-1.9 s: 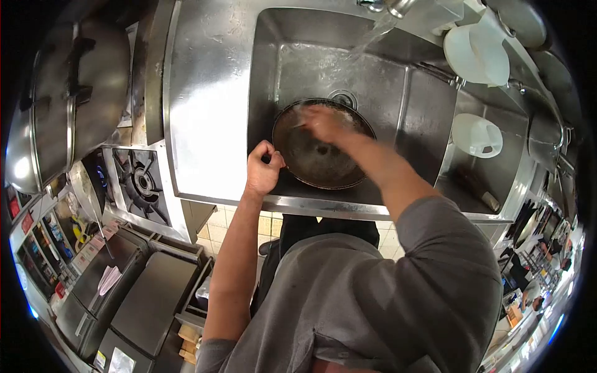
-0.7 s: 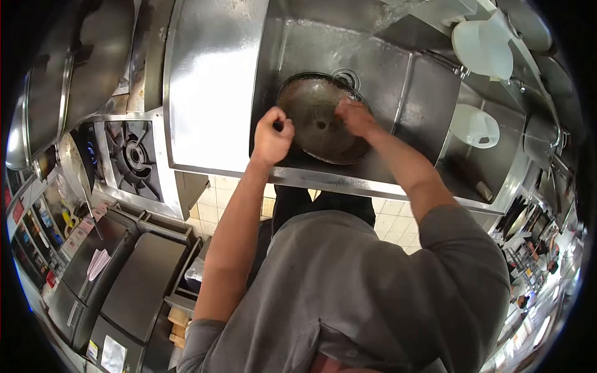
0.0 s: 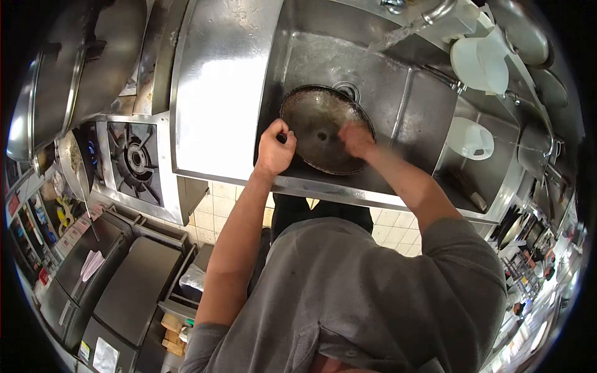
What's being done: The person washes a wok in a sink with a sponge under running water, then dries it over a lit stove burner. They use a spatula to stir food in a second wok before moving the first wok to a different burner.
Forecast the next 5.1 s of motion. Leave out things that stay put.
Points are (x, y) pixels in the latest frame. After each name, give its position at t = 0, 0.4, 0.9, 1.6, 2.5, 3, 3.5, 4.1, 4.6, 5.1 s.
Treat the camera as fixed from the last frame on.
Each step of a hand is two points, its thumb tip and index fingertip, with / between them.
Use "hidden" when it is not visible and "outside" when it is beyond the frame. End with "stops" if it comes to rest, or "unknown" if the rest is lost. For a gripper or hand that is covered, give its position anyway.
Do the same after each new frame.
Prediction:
empty dark wok with black handle: (326, 131) (331, 128) (323, 134) (345, 99) stops
orange sponge: (345, 133) (289, 106) (346, 142) (497, 79) stops
left hand: (289, 129)/(284, 135) (287, 136)/(283, 139) (287, 139)/(281, 139) (308, 85)/(296, 80) (401, 7)/(396, 4) outside outside (373, 2)/(384, 11) (420, 24)/(413, 19) (415, 9)/(402, 11)
right hand: (337, 140)/(335, 139) (290, 92)/(290, 88) (338, 143)/(335, 139) (526, 114)/(536, 106) outside (409, 6)/(376, 8) outside (379, 20)/(369, 5) (402, 1)/outside (374, 8)/(374, 3)

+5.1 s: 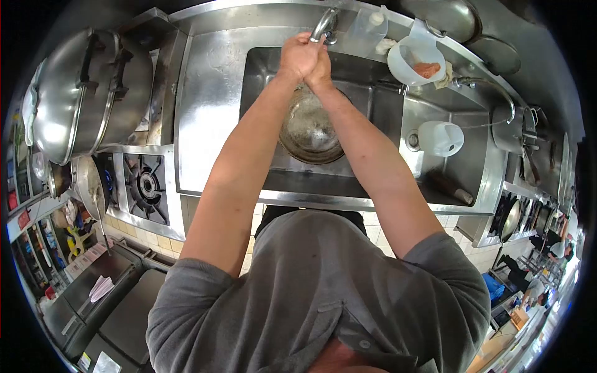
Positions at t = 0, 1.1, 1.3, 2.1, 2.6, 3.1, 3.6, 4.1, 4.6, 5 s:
empty dark wok with black handle: (315, 126) (315, 126) (315, 126) (315, 126) (315, 125) (329, 124) (327, 122) (306, 118) (286, 103) (318, 104)
left hand: (326, 38)/(322, 43) (289, 40)/(299, 42) (291, 40)/(297, 42) (329, 36)/(335, 42) (265, 104)/(268, 114) (300, 80)/(300, 76) (294, 84)/(289, 75) (284, 95)/(295, 99) (329, 65)/(323, 62) (315, 137)/(321, 130)
right hand: (296, 48)/(299, 43) (304, 48)/(295, 41) (292, 49)/(285, 41) (314, 45)/(312, 40) (296, 57)/(294, 62) (303, 60)/(301, 62) (305, 88)/(290, 69) (290, 86)/(294, 79) (294, 96)/(305, 94) (283, 64)/(294, 58)

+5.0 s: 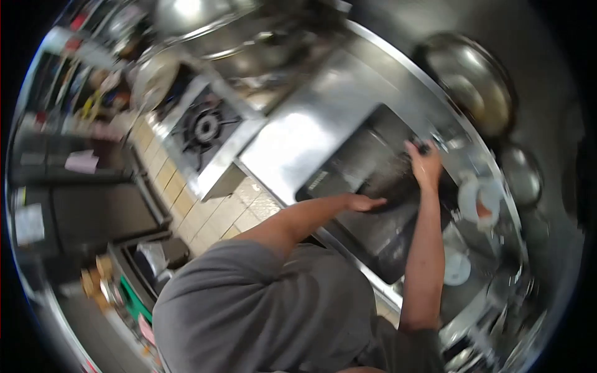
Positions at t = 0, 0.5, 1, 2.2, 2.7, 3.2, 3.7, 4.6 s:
empty dark wok with black handle: (396, 183) (391, 177) (416, 237) (386, 181) (394, 182) (396, 192) (386, 210) (397, 190)
left hand: (374, 205)/(380, 202) (373, 173)/(361, 153) (421, 172)/(441, 156) (411, 165)/(411, 160) (408, 158)/(406, 160) (428, 178)/(426, 180) (435, 166)/(429, 168) (364, 166)/(355, 161)
right hand: (409, 143)/(417, 144) (417, 188)/(425, 188) (420, 229)/(427, 223) (410, 127)/(410, 129) (417, 120)/(415, 124) (435, 166)/(434, 170) (420, 176)/(429, 180) (460, 215)/(459, 218)

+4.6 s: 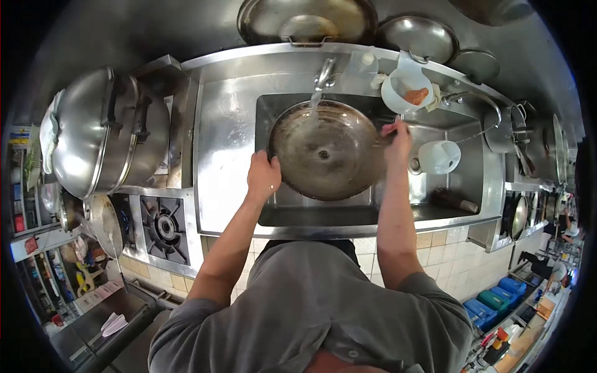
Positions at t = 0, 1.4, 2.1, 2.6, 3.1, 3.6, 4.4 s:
empty dark wok with black handle: (326, 150) (345, 170) (422, 187) (435, 186) (353, 269) (151, 250) (152, 233)
left hand: (279, 160)/(270, 162) (286, 117)/(285, 103) (208, 328)/(208, 326) (218, 337)/(219, 335) (204, 335)/(205, 333) (171, 335)/(173, 334) (148, 310)/(150, 309)
right hand: (395, 119)/(396, 123) (341, 113)/(344, 110) (321, 170)/(300, 142) (360, 173)/(361, 164) (251, 243)/(232, 207) (122, 288)/(119, 285) (204, 297)/(214, 291)

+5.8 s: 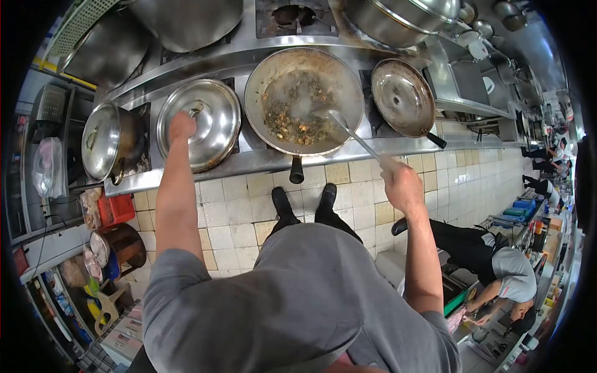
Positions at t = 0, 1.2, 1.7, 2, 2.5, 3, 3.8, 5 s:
metal spatula with black handle: (359, 140) (350, 134) (350, 134) (350, 134) (350, 134) (350, 134) (350, 134) (407, 92)
round steel wok lid: (199, 125) (380, 251) (517, 118) (513, 90) (494, 27) outside outside outside
left hand: (192, 117)/(187, 113) (372, 288)/(367, 292) (510, 108)/(505, 106) (506, 81)/(502, 80) (481, 19)/(482, 20) outside (502, 117)/(496, 114) (324, 239)/(320, 234)
right hand: (384, 171)/(384, 154) (474, 187)/(475, 176) (496, 189)/(497, 183) (482, 198)/(481, 199) (480, 189)/(477, 189) (481, 168)/(479, 168) (479, 140)/(477, 139) (406, 102)/(400, 94)

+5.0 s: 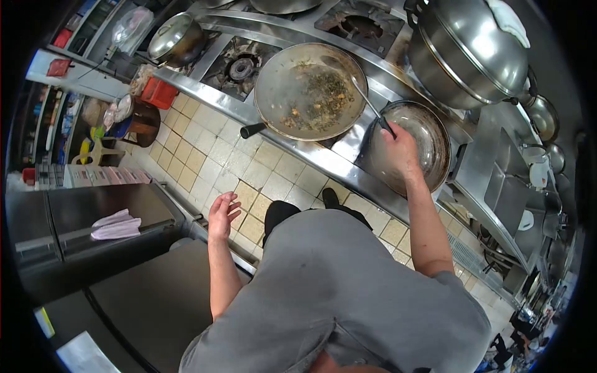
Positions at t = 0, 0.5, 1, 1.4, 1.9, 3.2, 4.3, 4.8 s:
empty dark wok with black handle: (409, 147) (409, 147) (409, 147) (409, 147) (411, 148) (421, 206) (417, 171) (324, 95)
wok with stir-fried food: (311, 91) (311, 91) (308, 89) (308, 93) (286, 89) (232, 60) stops
metal spatula with black handle: (371, 106) (268, 92) (253, 77) (276, 87) (236, 75) stops
left hand: (228, 193)/(233, 190) (245, 115)/(255, 135) (261, 119)/(256, 127) (262, 134)/(256, 135) (244, 135)/(243, 138) (202, 91)/(205, 104) (225, 155)/(219, 159) (188, 95)/(201, 105)
right hand: (383, 130)/(386, 122) (319, 154)/(330, 144) (309, 153)/(321, 143) (322, 157)/(337, 149) (408, 201)/(405, 208) (349, 212)/(353, 208) (348, 217)/(353, 214) (283, 139)/(285, 143)

